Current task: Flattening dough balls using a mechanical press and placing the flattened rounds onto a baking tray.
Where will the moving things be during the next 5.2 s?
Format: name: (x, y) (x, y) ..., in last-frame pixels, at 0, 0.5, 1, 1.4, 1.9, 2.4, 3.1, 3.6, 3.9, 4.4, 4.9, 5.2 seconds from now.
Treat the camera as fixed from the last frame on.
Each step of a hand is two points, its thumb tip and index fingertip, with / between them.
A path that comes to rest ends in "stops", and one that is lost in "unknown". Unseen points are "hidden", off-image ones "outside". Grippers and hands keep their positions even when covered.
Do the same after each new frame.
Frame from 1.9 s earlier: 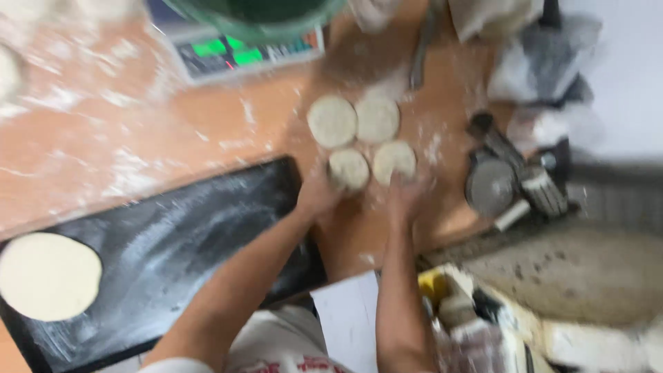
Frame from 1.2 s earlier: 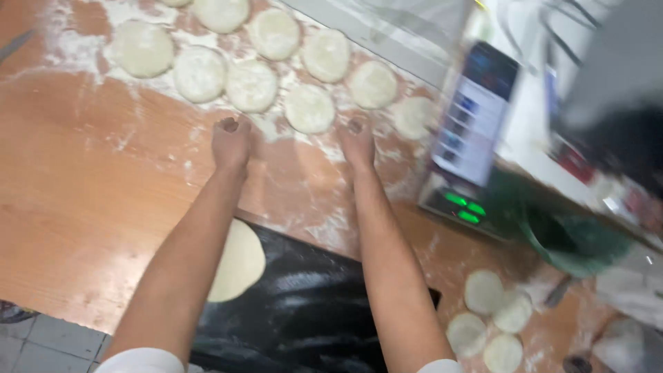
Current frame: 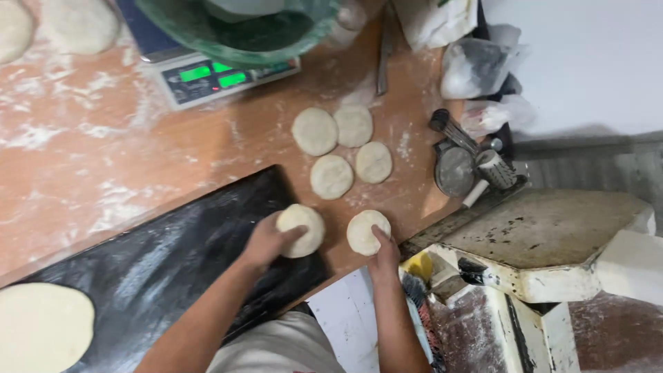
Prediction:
dough ball: (299, 230) (359, 218) stops
dough ball: (368, 232) (396, 203) stops
dough ball: outside outside outside outside outside outside (196, 244) (284, 174) (272, 149) (276, 149) stops
dough ball: (79, 23) (79, 23) (79, 23) (79, 23) (79, 23) (68, 34) (293, 246) (322, 234) (282, 235) (294, 198) (291, 201) (295, 197)
left hand: (301, 227)/(296, 216) (362, 222)/(347, 204) (121, 261)/(117, 250) outside outside outside (187, 244)/(194, 227) (288, 169)/(283, 160) (277, 147)/(269, 137) (258, 157)/(240, 144) outside outside
right hand: (375, 226)/(376, 218) (397, 207)/(403, 201) (121, 187)/(133, 122) outside outside (50, 28)/(73, 3) (298, 240)/(294, 229) (331, 229)/(323, 216) (293, 233)/(281, 227) (294, 201)/(293, 193) (294, 205)/(305, 193) (125, 136)/(136, 108)

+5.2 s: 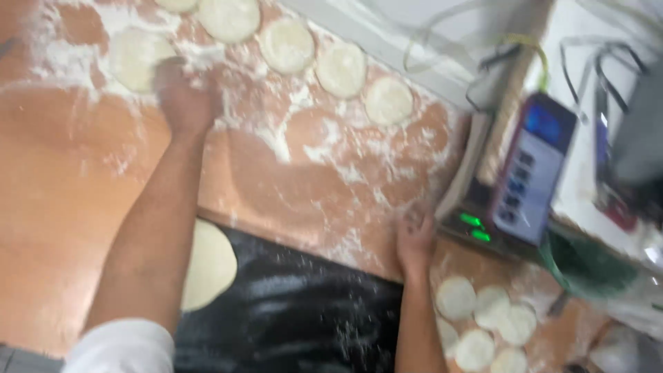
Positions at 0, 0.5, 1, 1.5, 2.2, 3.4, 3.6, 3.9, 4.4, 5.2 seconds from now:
dough ball: (140, 59) (199, 122) (258, 185) outside (441, 350) (422, 282) stops
dough ball: (388, 102) (386, 88) (412, 348) outside stops
dough ball: (287, 46) (287, 46) (287, 46) (287, 46) (287, 46) (287, 46) (304, 31) (297, 64) (324, 314) outside
dough ball: (341, 69) (341, 69) (341, 69) (341, 69) (341, 69) (347, 60) (343, 64) (354, 176) (391, 334) (399, 332)
right hand: (403, 213)/(422, 200) (381, 85)/(404, 76) (431, 355)/(432, 335) outside (451, 362)/(449, 340) (356, 60)/(384, 61) (332, 59)/(353, 51) (359, 187)/(368, 168) (397, 354)/(399, 348) outside

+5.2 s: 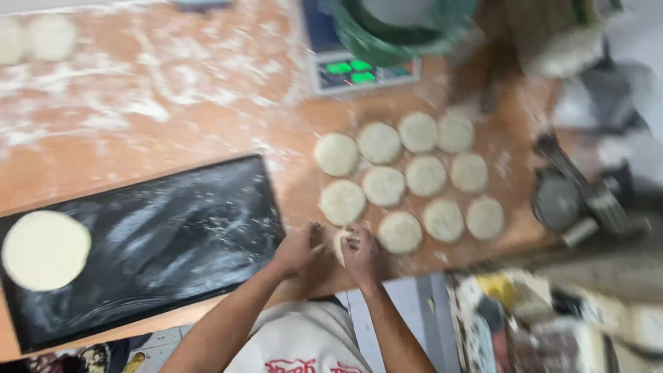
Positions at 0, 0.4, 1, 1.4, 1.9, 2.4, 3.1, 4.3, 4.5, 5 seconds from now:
dough ball: (52, 37) (52, 37) (63, 37) (147, 93) (303, 134) (303, 134) hidden hidden hidden hidden
dough piece: (8, 41) (8, 41) (40, 45) (68, 99) (265, 252) (405, 288) outside outside outside outside
left hand: (320, 245)/(315, 228) (73, 96)/(72, 99) (21, 42)/(14, 48) (64, 101)/(66, 92) (268, 255)/(271, 240) (397, 264)/(394, 264) outside outside outside outside
right hand: (342, 239)/(349, 227) (250, 174)/(256, 165) (51, 31)/(78, 15) (146, 88)/(163, 77) (303, 206)/(304, 201) (408, 289)/(408, 274) outside outside outside outside

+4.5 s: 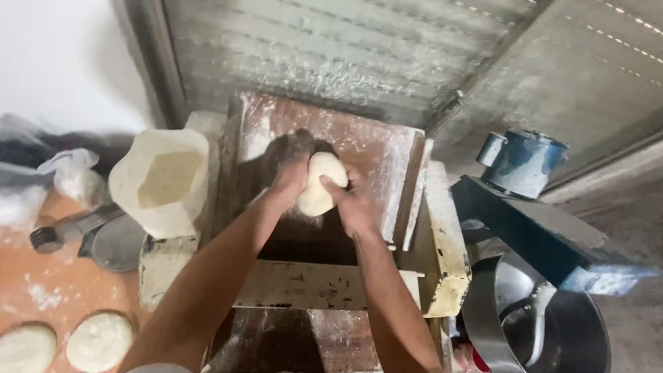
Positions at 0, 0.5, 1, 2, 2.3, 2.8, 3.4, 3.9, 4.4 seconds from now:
dough piece: (322, 183) (328, 196) (328, 194) (332, 210) (322, 214) (340, 209) (322, 212) (319, 211) (321, 204)
left hand: (306, 147)/(313, 157) (322, 154)/(326, 162) (320, 174)/(317, 161) (333, 175)/(327, 174) (309, 179)/(301, 174) (332, 173)/(340, 170) (316, 162)/(324, 187) (305, 170)/(315, 187) (327, 161)/(320, 172)
right hand: (324, 178)/(328, 169) (334, 193)/(340, 179) (353, 193)/(348, 181) (360, 209)/(348, 194) (359, 210)/(352, 192) (354, 214)/(351, 194) (319, 211)/(322, 197) (321, 204)/(325, 189) (330, 202)/(335, 189)

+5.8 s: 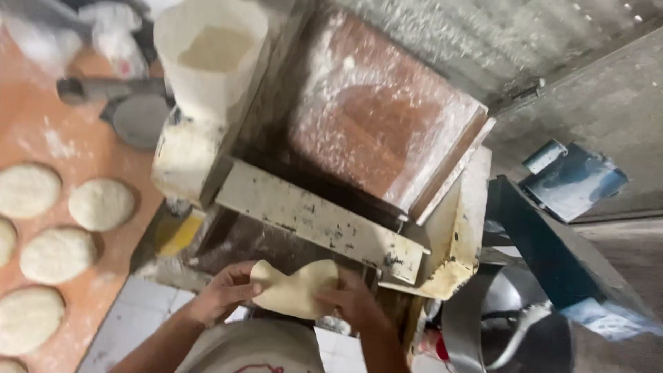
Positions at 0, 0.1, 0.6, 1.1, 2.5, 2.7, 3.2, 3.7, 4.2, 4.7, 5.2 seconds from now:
dough piece: (295, 289) (311, 292) (350, 155) (321, 186) (321, 186) (321, 186) (291, 257) (360, 192) (342, 164) (314, 219) (259, 319)
left hand: (262, 288)/(276, 277) (271, 298)/(287, 280) (285, 249)/(295, 263) (273, 210)/(304, 214) (249, 212)/(277, 205) (249, 207)/(284, 198) (239, 235)/(274, 230) (313, 255)/(316, 231) (300, 251)/(290, 236) (271, 228)/(289, 219) (177, 326)/(234, 298)
right hand: (322, 289)/(316, 276) (347, 275)/(346, 259) (365, 136)/(366, 116) (334, 275)/(316, 260) (349, 230)/(344, 216) (317, 294)/(306, 270) (334, 268)/(311, 247) (389, 155)/(385, 142) (377, 165)/(368, 156) (353, 240)/(330, 234) (300, 315)/(285, 282)

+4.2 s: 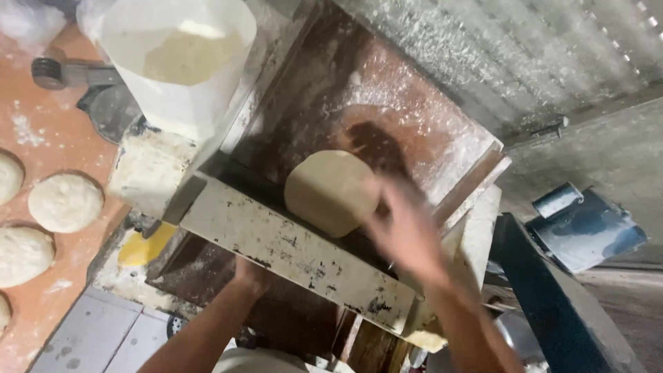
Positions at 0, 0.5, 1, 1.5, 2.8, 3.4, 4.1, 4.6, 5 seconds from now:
dough piece: (330, 193) (299, 237) (214, 360) outside outside outside outside outside outside
left hand: (281, 267)/(272, 248) (249, 244)/(271, 233) (112, 367)/(189, 331) unknown
right hand: (371, 198)/(362, 185) (339, 264)/(316, 253) (265, 357)/(255, 311) outside outside outside outside outside outside

